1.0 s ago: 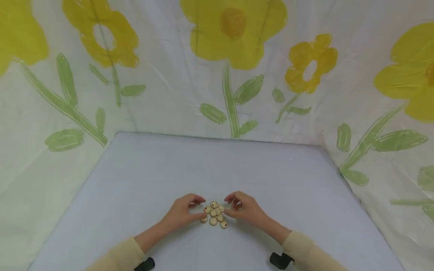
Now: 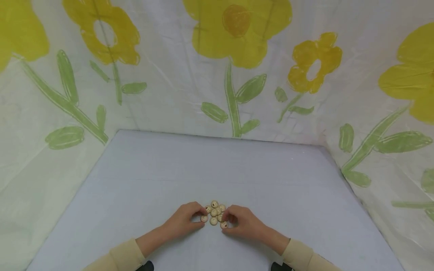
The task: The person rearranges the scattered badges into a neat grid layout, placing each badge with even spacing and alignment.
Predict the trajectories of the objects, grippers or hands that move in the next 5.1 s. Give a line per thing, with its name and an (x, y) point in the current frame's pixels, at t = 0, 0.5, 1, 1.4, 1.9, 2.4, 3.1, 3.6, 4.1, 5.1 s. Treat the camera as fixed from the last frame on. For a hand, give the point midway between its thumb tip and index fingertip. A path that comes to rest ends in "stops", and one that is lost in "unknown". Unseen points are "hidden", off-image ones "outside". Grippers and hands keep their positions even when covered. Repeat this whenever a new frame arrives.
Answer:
round wooden badge with dark mark: (224, 224) (224, 224) (224, 225) (225, 224) (222, 202) (212, 174) (205, 156) (203, 150) stops
right hand: (220, 227) (220, 226) (220, 227) (222, 225) (219, 203) (209, 174) (202, 155) (200, 150) stops

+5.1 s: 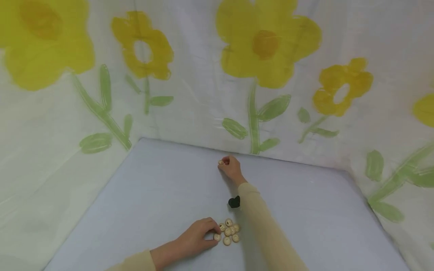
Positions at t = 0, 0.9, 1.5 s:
right hand: (218, 164) (224, 173) (230, 190)

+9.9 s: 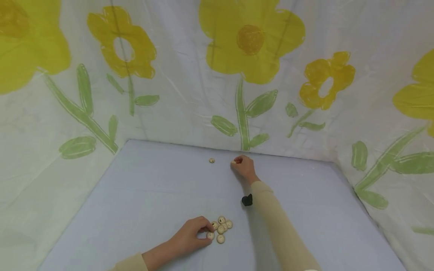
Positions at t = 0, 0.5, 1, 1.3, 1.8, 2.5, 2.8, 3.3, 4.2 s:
right hand: (231, 163) (231, 163) (231, 163) (231, 163) (232, 163) (233, 170) (232, 176) (230, 188) (230, 219)

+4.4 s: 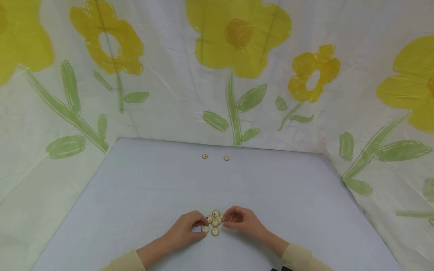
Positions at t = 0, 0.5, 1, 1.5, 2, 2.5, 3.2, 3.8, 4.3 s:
round wooden badge: (215, 232) (215, 232) (215, 231) (215, 232) (214, 232) (215, 232) (219, 226) (229, 202) (235, 184)
right hand: (222, 221) (217, 229) (214, 232) (213, 233) (213, 233) (213, 233) (216, 227) (227, 203) (233, 185)

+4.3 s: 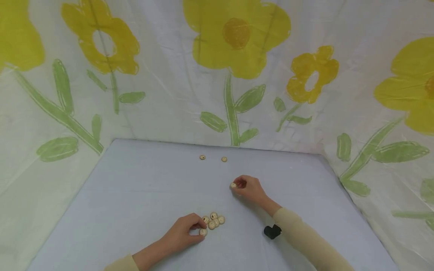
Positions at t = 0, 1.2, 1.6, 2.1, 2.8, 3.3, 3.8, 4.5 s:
round wooden badge: (233, 185) (243, 163) stops
right hand: (231, 187) (241, 164) (242, 162) (242, 161) (243, 161) (244, 162) (242, 170) (229, 195)

